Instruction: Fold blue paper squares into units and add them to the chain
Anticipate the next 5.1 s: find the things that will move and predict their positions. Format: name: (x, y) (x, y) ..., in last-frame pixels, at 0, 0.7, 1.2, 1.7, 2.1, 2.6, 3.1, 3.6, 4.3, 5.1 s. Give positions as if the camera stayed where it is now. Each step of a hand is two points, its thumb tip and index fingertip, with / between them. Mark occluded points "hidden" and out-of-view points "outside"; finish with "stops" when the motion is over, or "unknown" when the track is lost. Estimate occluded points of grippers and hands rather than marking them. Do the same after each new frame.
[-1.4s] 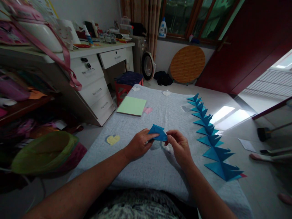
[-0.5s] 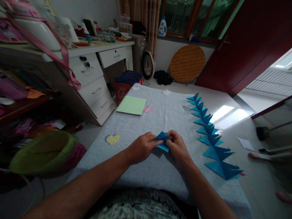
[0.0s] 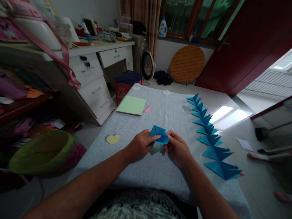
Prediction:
blue folded origami paper: (159, 134) (159, 138) (159, 141) (159, 142) (159, 136) (154, 135) (156, 134) (157, 131) (155, 133) (156, 135)
left hand: (151, 142)/(161, 137) (152, 144)/(161, 140) (154, 147)/(161, 139) (153, 147)/(162, 142) (155, 145)/(159, 144) (156, 142)/(155, 135) (159, 149)/(157, 130) (159, 140)/(156, 127) (160, 142)/(159, 140) (159, 143)/(154, 147)
right hand: (167, 135)/(166, 138) (164, 138)/(164, 139) (161, 141)/(164, 141) (160, 143)/(164, 143) (163, 141)/(166, 141) (161, 143)/(160, 139) (165, 139)/(163, 139) (164, 139)/(163, 139) (161, 140)/(159, 141) (163, 140)/(161, 141)

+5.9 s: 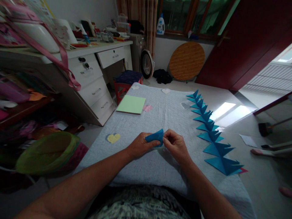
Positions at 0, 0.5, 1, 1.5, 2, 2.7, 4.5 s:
blue folded origami paper: (156, 137) (158, 140) (156, 138) (158, 139) (156, 134) (156, 132) (154, 130)
left hand: (160, 143)/(157, 146) (161, 146)/(154, 151) (161, 145)/(158, 146) (159, 147)/(152, 148) (159, 139)/(152, 145) (158, 140)/(156, 137) (155, 135)/(154, 136)
right hand: (161, 139)/(164, 142) (164, 136)/(167, 142) (158, 140)/(163, 143) (162, 137)/(165, 143) (156, 143)/(155, 142) (160, 141)/(158, 140) unknown

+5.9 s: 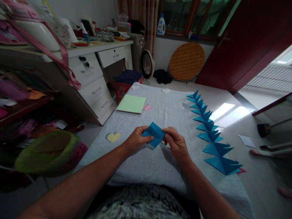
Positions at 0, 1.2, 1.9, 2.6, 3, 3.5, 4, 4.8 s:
left hand: (156, 139)/(157, 134) (157, 144)/(156, 141) (157, 140)/(155, 138) (157, 144)/(157, 135) (155, 141)/(157, 141) (153, 140)/(156, 140) (155, 141)/(155, 141) (154, 138)/(148, 135)
right hand: (166, 136)/(162, 132) (161, 137)/(164, 139) (163, 141)/(158, 138) (161, 141)/(157, 142) (163, 142)/(161, 136) (165, 142)/(159, 138) (166, 141)/(163, 135) (162, 140)/(163, 134)

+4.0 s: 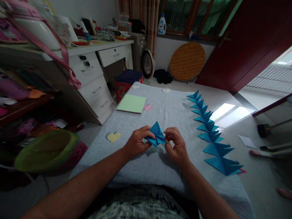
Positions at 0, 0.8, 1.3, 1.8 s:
blue folded origami paper: (156, 134) (152, 129) (153, 131) (154, 136)
left hand: (155, 141)/(156, 141) (155, 138)/(149, 135) (156, 138)/(155, 133) (157, 140)/(157, 138)
right hand: (167, 141)/(164, 135) (162, 140)/(164, 134) (162, 139)/(161, 133) (163, 142)/(158, 137)

